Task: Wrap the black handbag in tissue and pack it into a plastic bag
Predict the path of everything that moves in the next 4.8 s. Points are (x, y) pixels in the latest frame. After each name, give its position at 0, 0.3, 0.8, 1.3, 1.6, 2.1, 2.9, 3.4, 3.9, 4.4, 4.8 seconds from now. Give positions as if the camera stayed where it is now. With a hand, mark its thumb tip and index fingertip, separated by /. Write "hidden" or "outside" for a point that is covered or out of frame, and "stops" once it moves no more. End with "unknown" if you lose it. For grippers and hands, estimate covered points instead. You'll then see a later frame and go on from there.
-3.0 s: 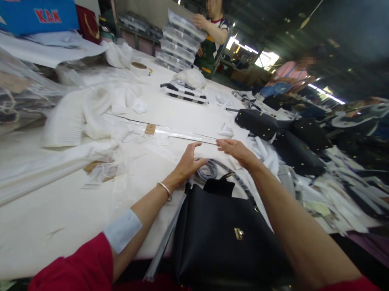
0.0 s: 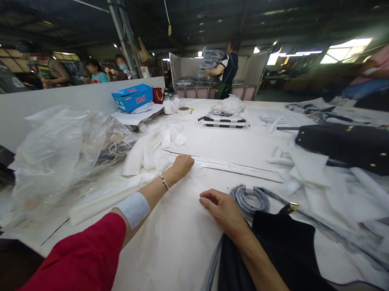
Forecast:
brown and white hang tags: (194, 163) (195, 163) (193, 157) (219, 177) (214, 169) (215, 164) (187, 169) (192, 180) (218, 187) (214, 193) (206, 192)
left hand: (188, 162)/(190, 164) (188, 163)/(190, 165) (186, 156)/(183, 156) (215, 177)/(207, 175) (210, 171)/(201, 170) (210, 169)/(204, 167) (197, 161)/(197, 159) (190, 157)/(191, 157) (216, 178)/(217, 178) (216, 177)/(211, 182) (217, 177)/(213, 184)
right hand: (201, 199)/(199, 201) (201, 201)/(198, 201) (208, 189)/(205, 188) (215, 185)/(214, 182) (218, 182)/(217, 181) (212, 191)/(208, 187) (208, 194)/(206, 191) (211, 189)/(212, 187) (223, 180)/(222, 184) (221, 180)/(221, 187) (216, 184)/(215, 181)

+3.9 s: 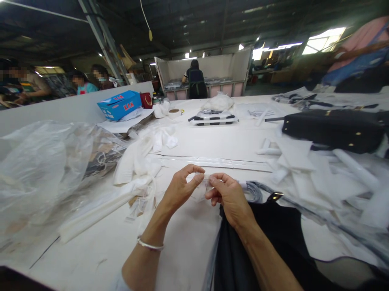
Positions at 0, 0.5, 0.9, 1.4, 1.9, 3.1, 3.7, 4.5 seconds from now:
brown and white hang tags: (205, 184) (202, 190) (194, 190) (204, 197) (204, 191) (206, 191) (211, 193) (251, 234)
left hand: (203, 175)/(205, 175) (202, 174)/(199, 179) (204, 174)/(201, 181) (198, 168)/(207, 178) (205, 182)/(207, 175) (201, 177)/(206, 178) (220, 181)/(218, 187) unknown
right hand: (209, 176)/(211, 180) (207, 177)/(210, 183) (203, 181)/(203, 178) (210, 180)/(206, 179) (212, 182)/(210, 183) (214, 174)/(217, 178) (226, 173)/(228, 180) (231, 184)/(234, 180)

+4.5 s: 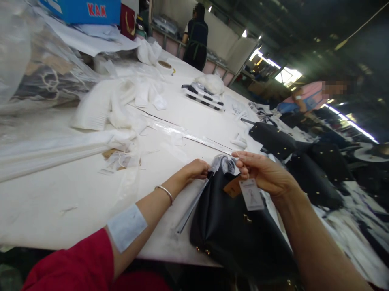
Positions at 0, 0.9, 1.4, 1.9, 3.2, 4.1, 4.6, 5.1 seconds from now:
brown and white hang tags: (243, 192) hidden hidden hidden (201, 171) (206, 167) (203, 166) (198, 163)

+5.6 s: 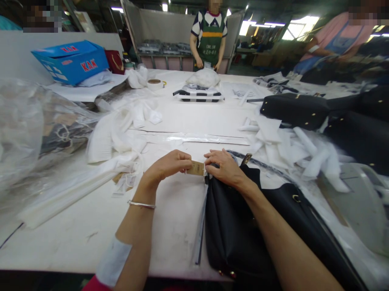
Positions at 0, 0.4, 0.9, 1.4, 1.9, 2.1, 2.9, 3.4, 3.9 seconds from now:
black handbag: (255, 229) (255, 229) (261, 224) (251, 207) (246, 194) (244, 193) (243, 199) (241, 195) (240, 198)
brown and white hang tags: (196, 168) (190, 168) (191, 163) (192, 158) (193, 154) stops
left hand: (190, 167)/(185, 172) (187, 166)/(181, 171) (209, 169)/(208, 160) (237, 201)/(236, 171) (234, 221)/(240, 187) (230, 214)/(235, 199) (214, 217)/(241, 211) (217, 223)/(243, 217) (227, 236)/(247, 223)
right hand: (208, 167)/(203, 168) (213, 162)/(207, 158) (304, 214)/(283, 185) (259, 239)/(254, 205) (282, 225)/(281, 202) (284, 223)/(290, 222) (268, 229)/(251, 210) (248, 204)/(239, 202) (250, 209)/(239, 197)

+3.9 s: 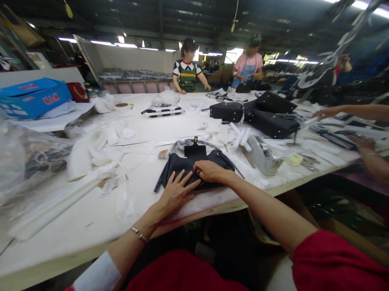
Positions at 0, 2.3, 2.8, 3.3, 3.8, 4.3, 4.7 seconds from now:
white tissue sheet: hidden outside (282, 246) (238, 145) (200, 163) stops
right hand: (199, 172)/(194, 169) outside unknown

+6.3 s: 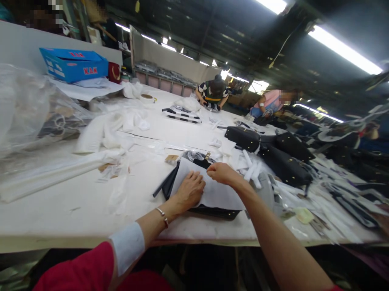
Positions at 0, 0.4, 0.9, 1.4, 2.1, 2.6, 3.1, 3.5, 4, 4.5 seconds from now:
white tissue sheet: (210, 188) (204, 192) (206, 190) (205, 189) (207, 191) (210, 191) (202, 196) (204, 195) (203, 189) (203, 189)
left hand: (202, 189)/(203, 186) (202, 186)/(200, 175) (203, 186)/(200, 174) (204, 185)/(199, 175) (204, 186)/(199, 179) (204, 185)/(198, 179) (186, 176)/(190, 173) (189, 178)/(194, 177) (200, 208)/(204, 207) (201, 207)/(206, 204)
right hand: (210, 173)/(206, 176) (202, 174)/(201, 177) (201, 172)/(203, 177) (205, 168)/(214, 157) (210, 161)/(217, 154) (202, 163)/(203, 163) (204, 192)/(202, 193) (205, 197)/(200, 199) (205, 198)/(201, 193) (204, 194)/(201, 196)

